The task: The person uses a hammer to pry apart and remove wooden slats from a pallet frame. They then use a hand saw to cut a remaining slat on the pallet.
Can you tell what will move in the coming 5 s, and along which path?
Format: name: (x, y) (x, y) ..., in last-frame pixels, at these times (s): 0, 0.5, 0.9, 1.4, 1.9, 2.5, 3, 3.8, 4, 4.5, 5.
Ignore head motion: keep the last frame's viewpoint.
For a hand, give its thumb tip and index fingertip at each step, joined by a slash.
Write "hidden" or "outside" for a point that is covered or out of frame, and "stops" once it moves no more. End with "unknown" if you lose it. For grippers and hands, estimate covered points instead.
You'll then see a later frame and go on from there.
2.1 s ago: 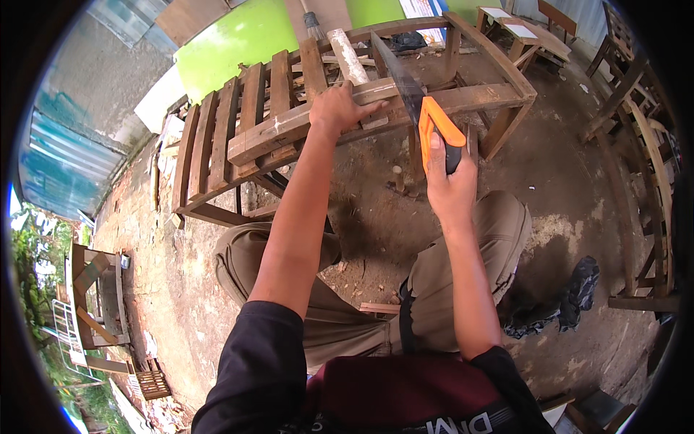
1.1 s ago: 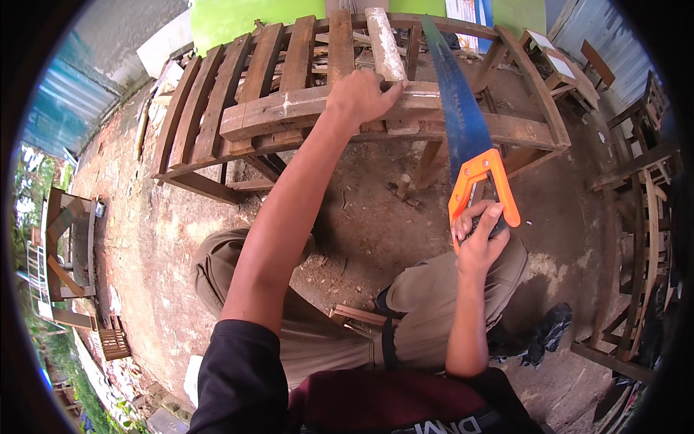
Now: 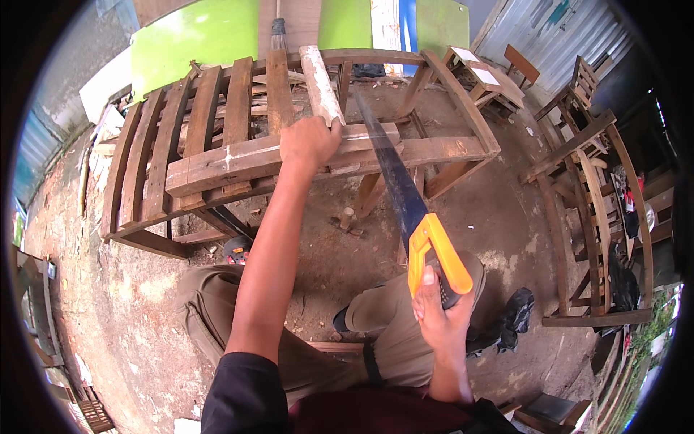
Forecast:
hand saw with orange handle: (410, 206) (414, 213) (391, 169) (388, 153) (383, 143) (382, 149) (383, 118) (415, 209) (404, 214) (399, 210) (399, 210)
left hand: (338, 122)/(319, 136) (341, 123)/(319, 136) (333, 122)/(314, 136) (337, 121)/(313, 137) (340, 120)/(311, 137) (333, 118)/(306, 134) (341, 119)/(313, 132) (349, 127)/(346, 119) (345, 123)/(343, 117) (344, 127)/(345, 120) (337, 123)/(340, 119)
right hand: (425, 261)/(416, 269) (423, 265)/(415, 259) (403, 222)/(399, 231) (397, 200)/(393, 212) (387, 189)/(386, 204) (387, 201)/(389, 217) (394, 158)/(392, 184) (403, 266)/(402, 270) (396, 270)/(398, 269) (393, 269)/(394, 275) (391, 268)/(393, 274)

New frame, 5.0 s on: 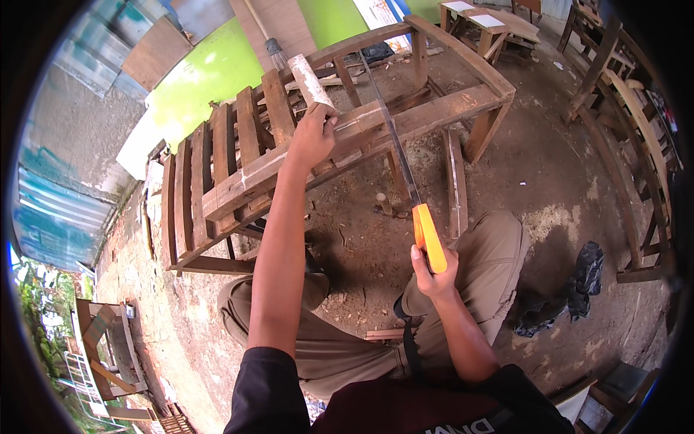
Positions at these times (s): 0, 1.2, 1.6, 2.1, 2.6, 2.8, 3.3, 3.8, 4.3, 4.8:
hand saw with orange handle: (410, 184) (415, 182) (421, 176) (431, 184) (398, 194) (402, 193) (400, 188) (405, 185) (397, 177) (389, 158)
wooden beam with white marks: (280, 163) (283, 160) (286, 164) (286, 167) (286, 161) (288, 162) (294, 160) (294, 163) (288, 163) (286, 165)
left hand: (331, 120)/(332, 115) (339, 115)/(320, 125) (337, 123)/(317, 130) (337, 125)/(317, 131) (335, 118)/(318, 131) (335, 119)/(321, 133) (340, 118)/(326, 132) (338, 120)/(325, 133) (330, 121)/(322, 135) (328, 120)/(317, 136)
right hand: (415, 246)/(420, 252) (422, 262)/(429, 247) (439, 262)/(435, 238) (440, 249)/(437, 257) (419, 261)/(423, 261) (419, 249)/(424, 247) (428, 249)/(431, 254) (421, 240)/(419, 233) (417, 227)/(415, 222) (407, 210)/(408, 207)

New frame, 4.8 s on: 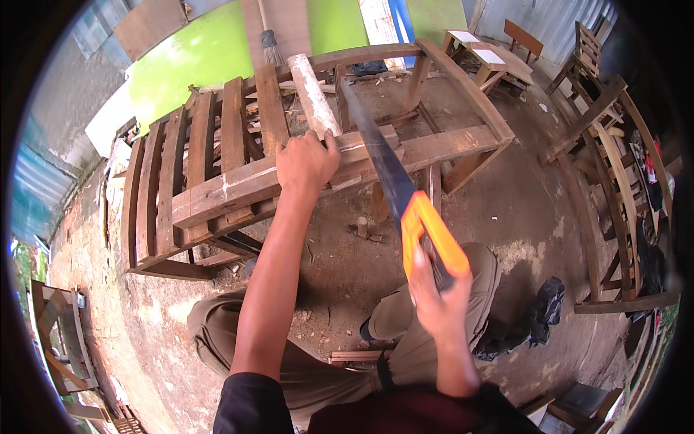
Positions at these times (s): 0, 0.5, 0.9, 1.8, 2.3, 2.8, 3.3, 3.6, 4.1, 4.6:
hand saw with orange handle: (401, 193) (384, 173) (373, 120) (419, 230) (420, 247) (419, 251) (435, 156) (443, 167) (434, 177) (409, 182)
left hand: (330, 134)/(312, 147) (330, 133)/(313, 147) (333, 135)/(318, 146) (331, 137)/(315, 147) (332, 134)/(314, 144) (331, 135)/(315, 147) (333, 131)/(325, 129) (342, 141)/(339, 131) (329, 129)/(321, 129) (338, 134)/(308, 147)
right hand: (414, 252)/(412, 246) (398, 232)/(400, 238) (389, 167)/(391, 185) (429, 284)/(425, 269) (432, 307)/(432, 286) (426, 299)/(425, 283) (436, 215)/(434, 220) (435, 227)/(433, 234) (430, 239)/(431, 242) (410, 257)/(405, 254)

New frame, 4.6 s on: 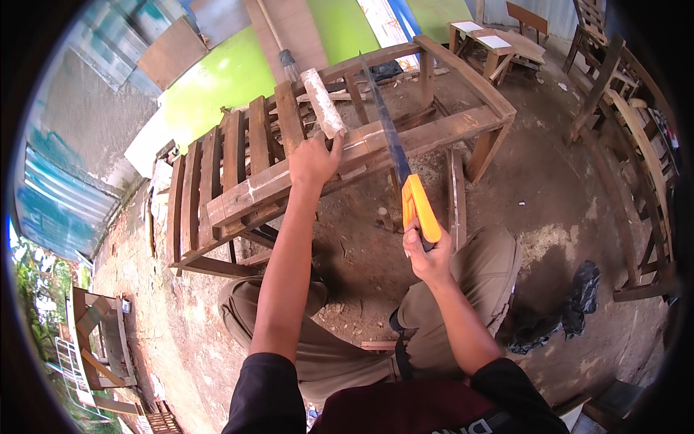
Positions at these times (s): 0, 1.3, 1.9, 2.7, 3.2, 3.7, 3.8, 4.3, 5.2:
hand saw with orange handle: (401, 165) (390, 200) (398, 198) (360, 120) (352, 116) (364, 141) (355, 124) (349, 121) (391, 205)
right hand: (407, 232)/(408, 232) (454, 260)/(419, 265) (477, 280)/(432, 277) (423, 120)/(395, 158) (401, 107)/(379, 148) (419, 171)/(393, 199) (396, 130)/(378, 169) (379, 133)/(373, 171) (426, 287)/(405, 286)

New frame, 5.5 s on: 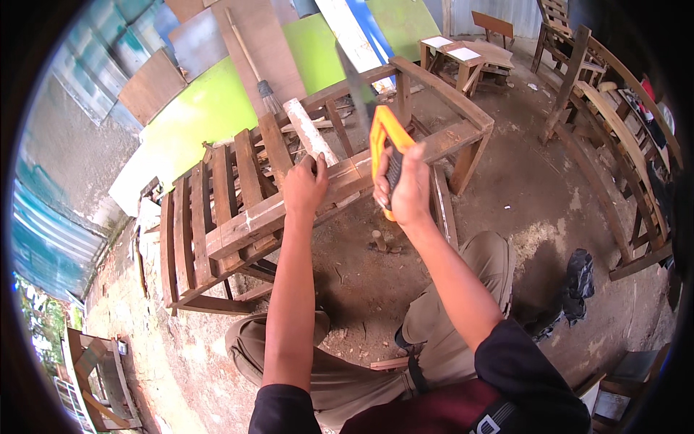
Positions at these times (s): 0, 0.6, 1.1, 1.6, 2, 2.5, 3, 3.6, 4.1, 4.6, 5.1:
hand saw with orange handle: (369, 114) (443, 158) (440, 157) (428, 160) (409, 169) (405, 193) (379, 205) (408, 231) (407, 248) stops
left hand: (322, 156)/(315, 170) (347, 179)/(322, 166) (339, 164)/(320, 164) (341, 163)/(320, 161) (355, 182)/(323, 170) (327, 156)/(307, 179) (307, 154)/(303, 175) (312, 154)/(308, 177) (307, 160)/(304, 181) stops
right hand: (418, 147)/(377, 165) (439, 205)/(438, 216) (437, 206)/(436, 216) (427, 212)/(429, 217) (421, 225)/(412, 221) (436, 282)/(430, 235) (410, 273)/(410, 241) (429, 291)/(431, 288) (423, 293)/(422, 285) stops

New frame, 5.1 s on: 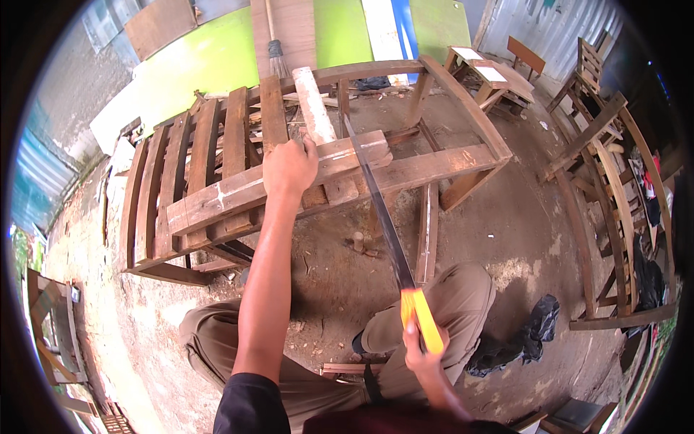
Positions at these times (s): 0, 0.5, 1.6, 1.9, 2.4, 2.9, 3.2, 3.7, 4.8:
hand saw with orange handle: (399, 266) (402, 255) (405, 261) (395, 252) (395, 278) (375, 185) (398, 258) (398, 284) (401, 277)
right hand: (406, 315)/(406, 306) (409, 303)/(407, 299) (402, 298)/(401, 300) (395, 315)/(395, 318) (393, 336)/(396, 338) (380, 238)/(380, 254) (404, 315)/(401, 320) (401, 335)/(401, 335) (407, 330)/(411, 330)

